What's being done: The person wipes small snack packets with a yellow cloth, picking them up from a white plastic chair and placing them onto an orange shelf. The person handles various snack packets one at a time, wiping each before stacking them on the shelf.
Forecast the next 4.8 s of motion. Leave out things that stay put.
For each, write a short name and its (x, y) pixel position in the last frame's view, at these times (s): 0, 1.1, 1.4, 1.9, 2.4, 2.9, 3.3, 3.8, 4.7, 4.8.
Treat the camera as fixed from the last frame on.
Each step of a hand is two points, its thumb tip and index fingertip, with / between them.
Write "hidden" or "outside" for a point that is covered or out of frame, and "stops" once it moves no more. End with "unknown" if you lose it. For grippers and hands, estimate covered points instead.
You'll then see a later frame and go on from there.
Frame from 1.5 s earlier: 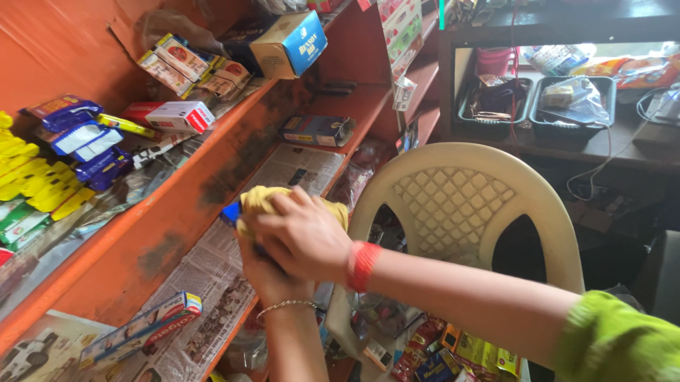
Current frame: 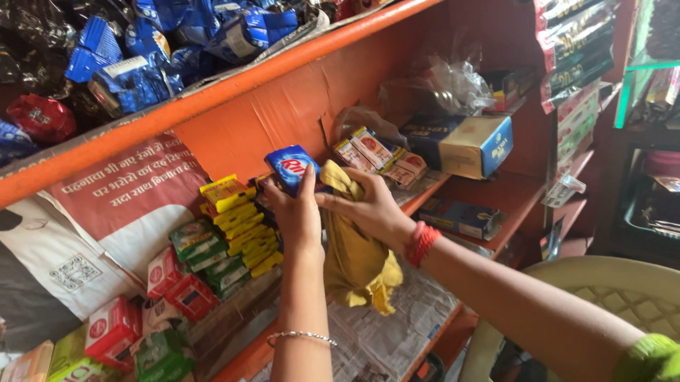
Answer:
yellow cloth: (356, 249) (342, 248) (344, 258) (352, 261) (411, 243) (514, 319) (535, 368) outside outside (554, 375)
blue Rin packet: (292, 168) (262, 181) (269, 179) stops
left hand: (308, 170)/(282, 170) (277, 201)/(266, 203) (281, 197)/(265, 194) (306, 226)/(288, 215) (398, 250)/(384, 235) (502, 326)/(492, 314) (529, 374)/(520, 363) outside outside outside
right hand: (319, 201)/(322, 187) (286, 187)/(288, 193) (295, 206)/(298, 193) (303, 221)/(310, 177) (392, 256)/(395, 219) (503, 329)/(506, 306) (530, 377)/(529, 356) outside/(539, 378) outside/(550, 362) outside/(551, 355)

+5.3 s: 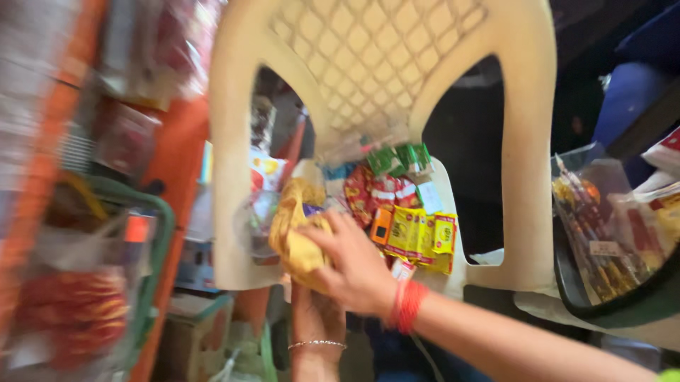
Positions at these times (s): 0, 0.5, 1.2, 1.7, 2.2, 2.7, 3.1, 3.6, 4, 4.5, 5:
yellow cloth: (299, 233) (128, 286) hidden hidden hidden hidden hidden hidden hidden hidden hidden
dark blue and yellow packet: (312, 211) (175, 278) hidden hidden hidden hidden hidden hidden hidden hidden hidden
left hand: (296, 267)/(314, 243) (139, 311)/(183, 245) unknown
right hand: (316, 267)/(301, 231) outside/(115, 341) unknown

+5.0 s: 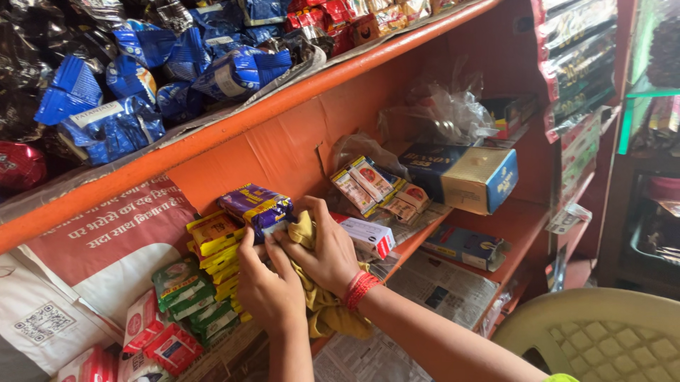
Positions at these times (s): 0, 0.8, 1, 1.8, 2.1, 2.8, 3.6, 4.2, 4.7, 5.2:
yellow cloth: (321, 292) (328, 264) (342, 257) (521, 345) outside outside outside outside (542, 377) (518, 358)
orange packet: outside outside outside outside hidden hidden hidden hidden hidden (496, 348)
left hand: (270, 237)/(251, 227) (315, 263)/(302, 241) (333, 268)/(319, 241) (513, 351)/(504, 327) outside/(522, 369) outside outside outside (491, 366)/(514, 360) (457, 345)/(493, 339)
right hand: (276, 239)/(301, 202) (318, 273)/(322, 227) (334, 277)/(344, 228) (514, 359)/(524, 323) outside/(537, 365) outside outside outside/(527, 380) outside/(510, 363) outside/(494, 369)

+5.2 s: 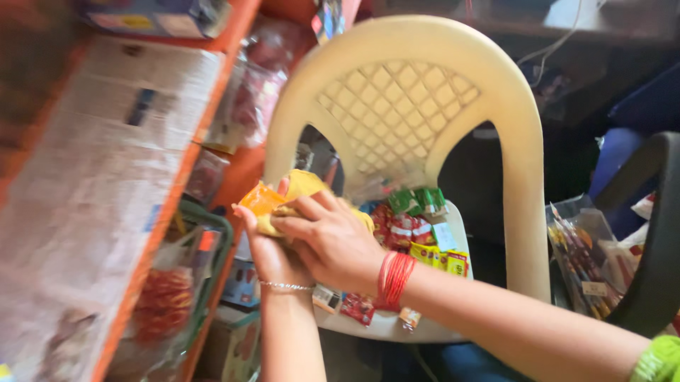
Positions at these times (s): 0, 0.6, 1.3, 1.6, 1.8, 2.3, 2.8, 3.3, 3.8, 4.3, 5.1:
yellow cloth: (306, 196) (306, 272) outside outside outside outside outside hidden hidden outside outside
orange packet: (260, 201) (221, 252) (48, 296) (73, 341) outside outside outside hidden hidden hidden hidden
left hand: (235, 210)/(286, 178) (188, 241)/(235, 194) (19, 297)/(110, 222) (23, 273)/(67, 242) outside outside outside unknown
right hand: (300, 248)/(275, 225) (232, 243)/(199, 224) outside outside outside outside outside unknown

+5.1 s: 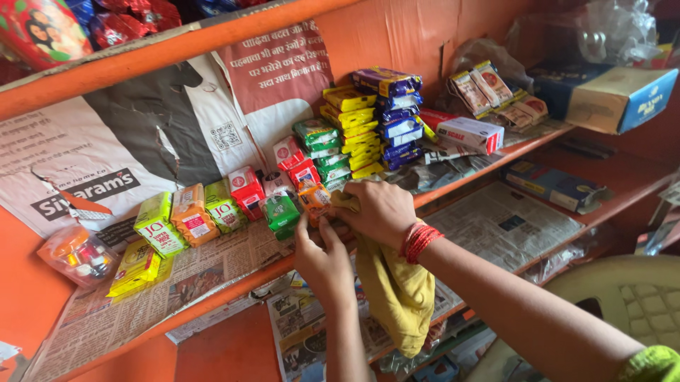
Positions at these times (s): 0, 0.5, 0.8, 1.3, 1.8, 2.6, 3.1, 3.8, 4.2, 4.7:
yellow cloth: (395, 284) (397, 289) (416, 280) (517, 308) (596, 302) (589, 337) (598, 374) (611, 379) (616, 373) (610, 377)
left hand: (327, 220)/(312, 208) (349, 228)/(325, 216) (381, 240)/(358, 219) (486, 235)/(474, 216) (584, 262)/(573, 244) (584, 337)/(579, 330) outside/(591, 378) (610, 377)/(606, 370) (608, 368)/(605, 363) (603, 350)/(600, 347)
right hand: (328, 214)/(353, 203) (344, 226)/(347, 198) (381, 241)/(373, 215) (482, 237)/(482, 211) (572, 266)/(578, 245) (584, 341)/(590, 326) outside/(604, 376) outside/(617, 370) (610, 373)/(616, 361) (608, 355)/(623, 351)

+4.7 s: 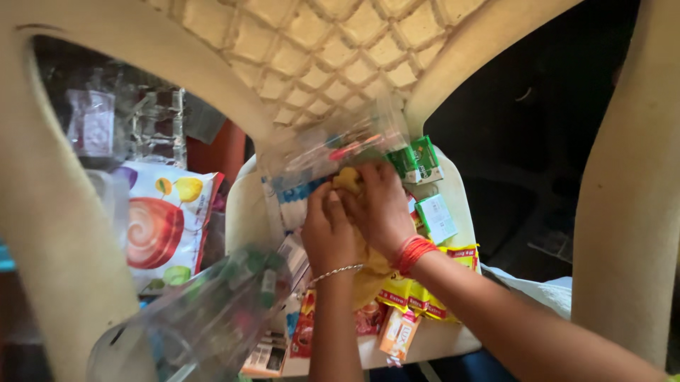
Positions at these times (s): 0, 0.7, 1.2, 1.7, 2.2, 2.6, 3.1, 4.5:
yellow cloth: (359, 228) (356, 259) (321, 318) hidden hidden hidden hidden hidden
small green and white box: hidden hidden (273, 263) outside hidden hidden hidden hidden
left hand: (333, 195)/(330, 184) (316, 199)/(318, 200) (231, 261)/(276, 234) unknown
right hand: (342, 195)/(356, 169) (336, 207)/(344, 199) (297, 274)/(294, 251) unknown

